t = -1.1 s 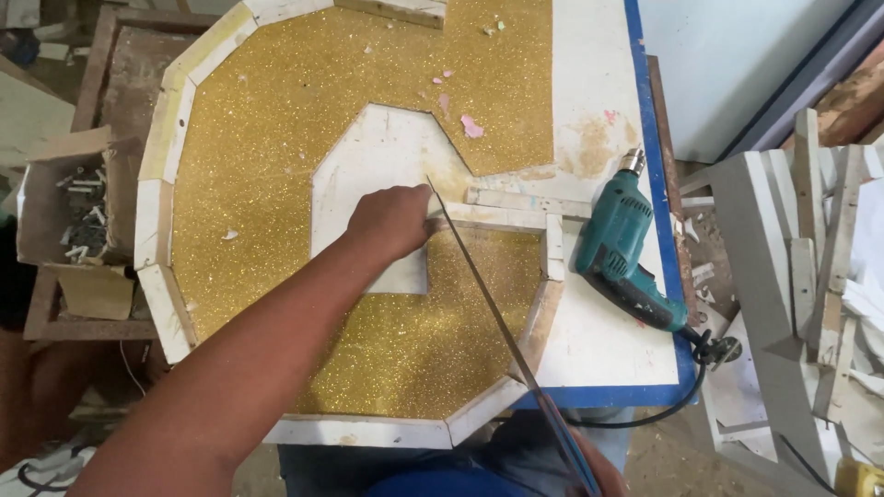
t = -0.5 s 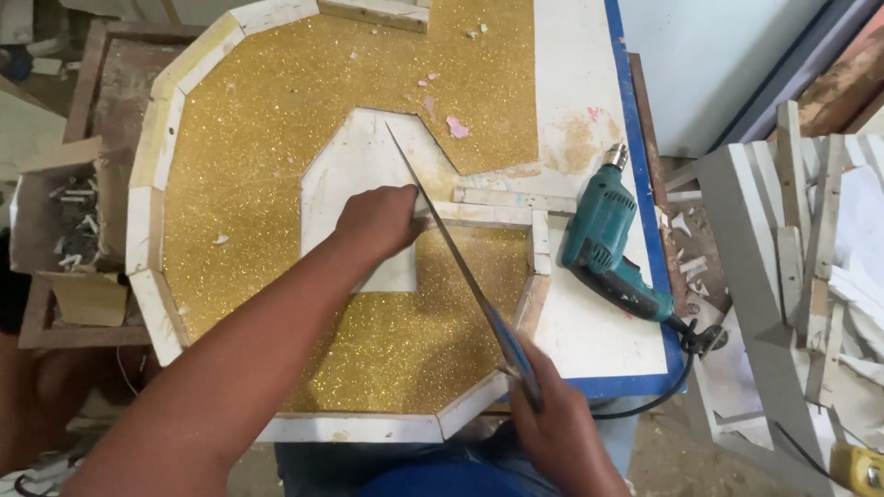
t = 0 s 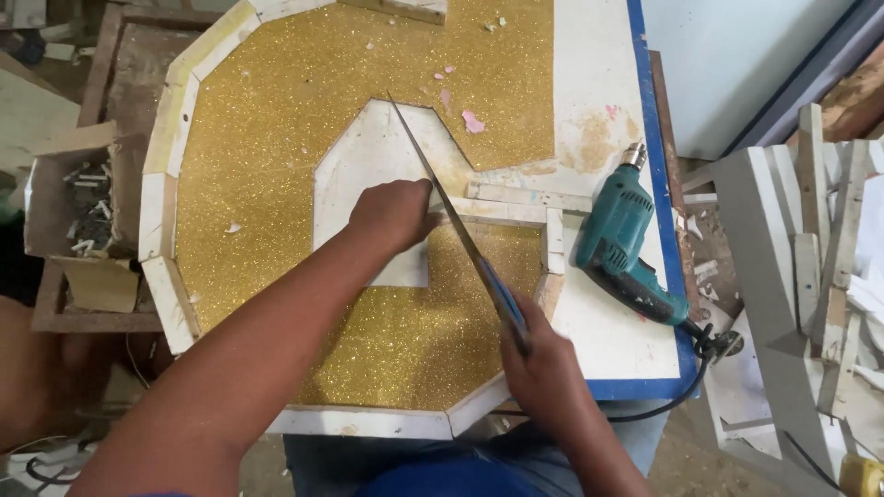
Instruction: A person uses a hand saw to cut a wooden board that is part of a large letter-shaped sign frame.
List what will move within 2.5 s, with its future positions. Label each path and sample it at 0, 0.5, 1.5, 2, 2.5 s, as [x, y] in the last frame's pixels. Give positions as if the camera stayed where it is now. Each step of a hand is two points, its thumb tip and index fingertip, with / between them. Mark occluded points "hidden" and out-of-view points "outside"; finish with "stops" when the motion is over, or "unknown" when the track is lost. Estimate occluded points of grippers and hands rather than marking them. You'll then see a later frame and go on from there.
hand saw with blue handle: [466, 239] [526, 355] [476, 257] [529, 360] [460, 229]
right hand: [503, 337]/[506, 293] [575, 473]/[581, 427] [515, 359]/[518, 313] [574, 481]/[583, 430] [494, 324]/[496, 284]

